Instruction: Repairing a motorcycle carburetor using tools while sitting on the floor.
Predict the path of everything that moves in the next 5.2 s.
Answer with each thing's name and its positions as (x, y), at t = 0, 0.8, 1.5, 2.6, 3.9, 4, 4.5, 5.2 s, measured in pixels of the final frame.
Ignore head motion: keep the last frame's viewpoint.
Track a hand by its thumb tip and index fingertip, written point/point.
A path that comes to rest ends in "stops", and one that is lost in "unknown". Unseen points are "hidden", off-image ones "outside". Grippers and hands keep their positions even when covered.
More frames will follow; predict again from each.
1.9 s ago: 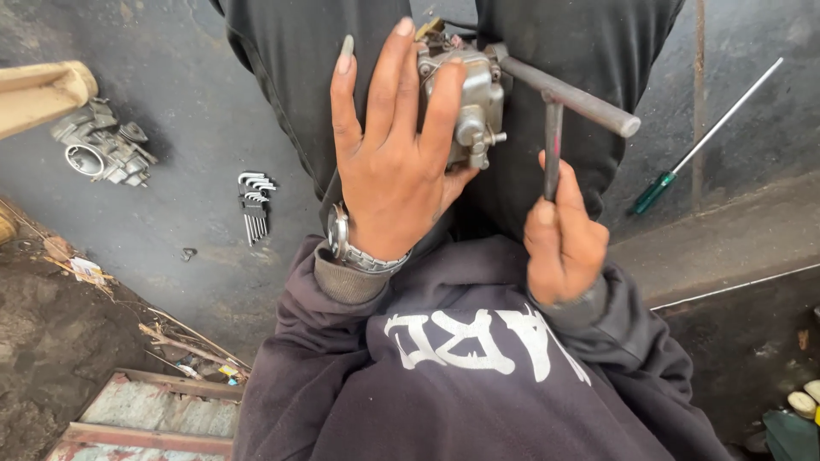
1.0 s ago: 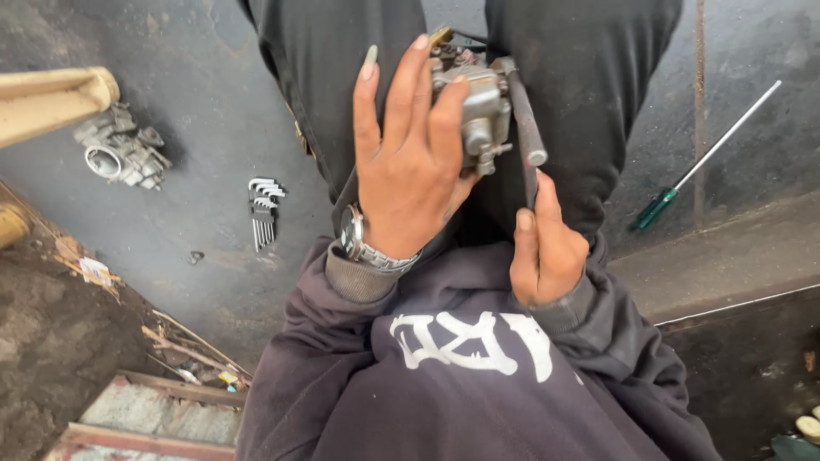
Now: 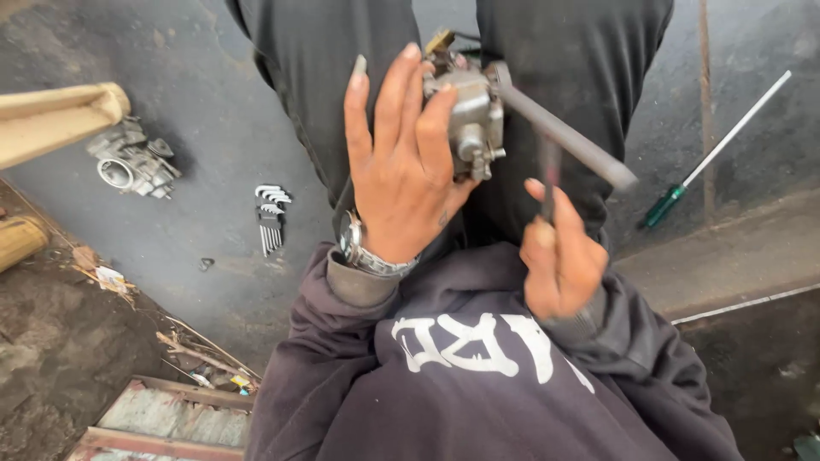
silver carburetor with black hose: (465, 113) (469, 104) (465, 108) (475, 99) stops
metal T-handle wrench: (551, 143) (537, 134) (560, 137) (752, 212) (593, 98) (711, 128) (755, 129) (539, 122)
left hand: (477, 156)/(448, 84) (471, 147)/(445, 92) (472, 150)/(441, 87) (472, 149)/(447, 81) (477, 138)/(479, 57) (476, 138)/(474, 57) (479, 137)/(472, 65) (474, 136)/(466, 66)
right hand: (545, 232)/(546, 190) (538, 218)/(540, 175) (556, 226)/(548, 181) (599, 265)/(578, 220) (569, 211)/(533, 197) (609, 240)/(570, 211) (623, 255)/(579, 222) (543, 218)/(522, 225)

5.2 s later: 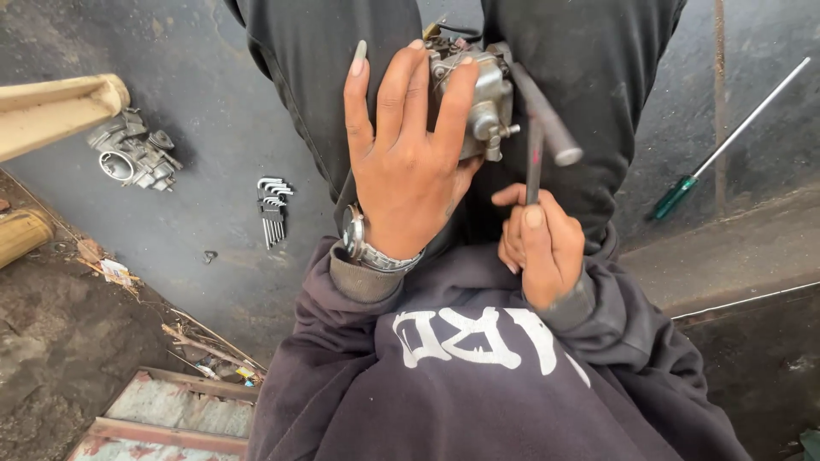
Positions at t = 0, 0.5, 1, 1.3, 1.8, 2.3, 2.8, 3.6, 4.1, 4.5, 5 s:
silver carburetor with black hose: (474, 97) (488, 113) (480, 124) (474, 115) stops
metal T-handle wrench: (537, 123) (550, 121) (575, 155) (638, 235) (523, 138) (523, 130) (519, 111) (574, 157) (510, 147) (571, 150) (521, 137)
left hand: (472, 138)/(461, 68) (467, 111)/(466, 53) (496, 163)/(464, 72) (480, 163)/(456, 65) (478, 157)/(451, 65) (483, 155)/(450, 66) (484, 155)/(451, 67) (487, 147)/(449, 68) (484, 152)/(451, 71) (488, 144)/(452, 70) (492, 145)/(454, 74)
right hand: (542, 219)/(521, 226) (538, 217)/(531, 197) (576, 228)/(601, 180) (562, 236)/(581, 195) (542, 227)/(564, 181) (529, 220)/(539, 184) (527, 209)/(538, 164) (566, 236)/(558, 221) (535, 232)/(545, 192) (557, 248)/(562, 225) (523, 214)/(530, 176)

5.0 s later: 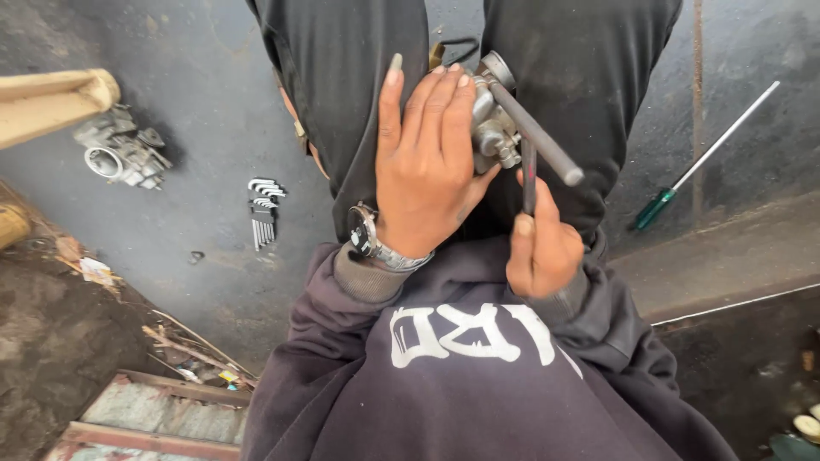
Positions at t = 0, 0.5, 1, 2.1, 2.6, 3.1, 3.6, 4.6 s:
metal T-handle wrench: (528, 141) (529, 127) (547, 123) (720, 229) (609, 170) (539, 125) (542, 136) (766, 278)
right hand: (528, 218)/(536, 180) (529, 216)/(536, 188) (542, 215)/(544, 172) (590, 262)/(567, 242) (574, 245)/(559, 230) (551, 229)/(538, 211) (527, 210)/(526, 200) (622, 260)/(607, 251)

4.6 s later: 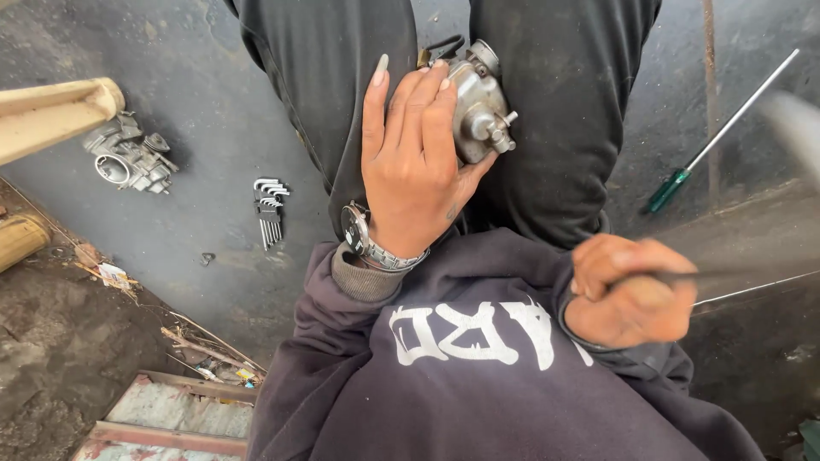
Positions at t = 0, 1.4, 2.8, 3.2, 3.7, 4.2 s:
silver carburetor with black hose: (471, 105) (481, 120) (468, 111) stops
metal T-handle wrench: (769, 262) (552, 152) (537, 141) (703, 256) (695, 274) (713, 284)
left hand: (494, 136)/(449, 83) (481, 161)/(472, 58) (460, 151)/(446, 54) (463, 151)/(447, 56) (476, 129)/(445, 69) (496, 130)/(435, 90)
right hand: (622, 251)/(606, 243) (559, 228)/(551, 213) (539, 223)/(544, 196) (587, 278)/(586, 238) (581, 278)/(580, 243) (583, 289)/(584, 249)

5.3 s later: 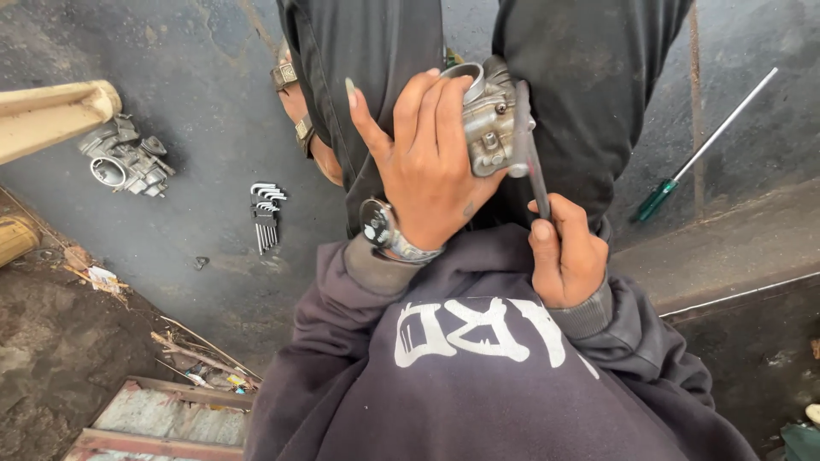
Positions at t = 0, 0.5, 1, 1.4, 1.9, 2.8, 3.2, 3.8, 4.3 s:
silver carburetor with black hose: (484, 118) (485, 105) (488, 106) (487, 103) (491, 101) (490, 100) (490, 103) stops
metal T-handle wrench: (527, 143) (547, 121) (691, 156) (584, 146) (788, 196) (745, 326) (771, 224) (536, 143) (541, 134)
left hand: (523, 131)/(463, 74) (508, 125)/(450, 67) (500, 141)/(465, 64) (499, 133)/(461, 61) (502, 124)/(459, 60) (499, 131)/(463, 61) stops
right hand: (545, 220)/(545, 198) (556, 221)/(548, 203) (599, 246)/(573, 250) (556, 241)/(547, 250) (608, 289)/(598, 278) (606, 276)/(575, 273) (606, 266)/(578, 273) (573, 247)/(555, 264) (542, 214)/(532, 250)

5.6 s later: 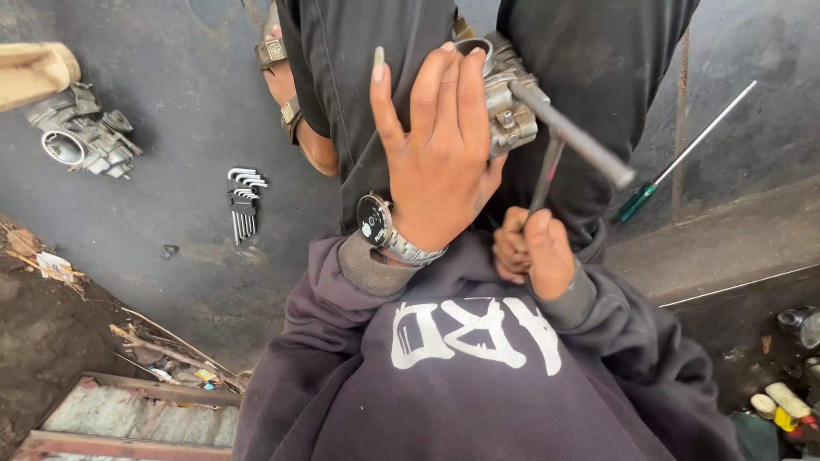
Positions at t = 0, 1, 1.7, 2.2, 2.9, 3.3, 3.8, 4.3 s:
metal T-handle wrench: (560, 136) (723, 293) (642, 122) (586, 132) (598, 205) (754, 376) (740, 293) (536, 135)
right hand: (553, 217)/(533, 252) (587, 274)/(569, 275) (604, 222)/(574, 258) (568, 224)/(555, 259) (552, 231)/(541, 258) (597, 273)/(563, 281) (596, 286)/(564, 291) (549, 218)/(531, 255)

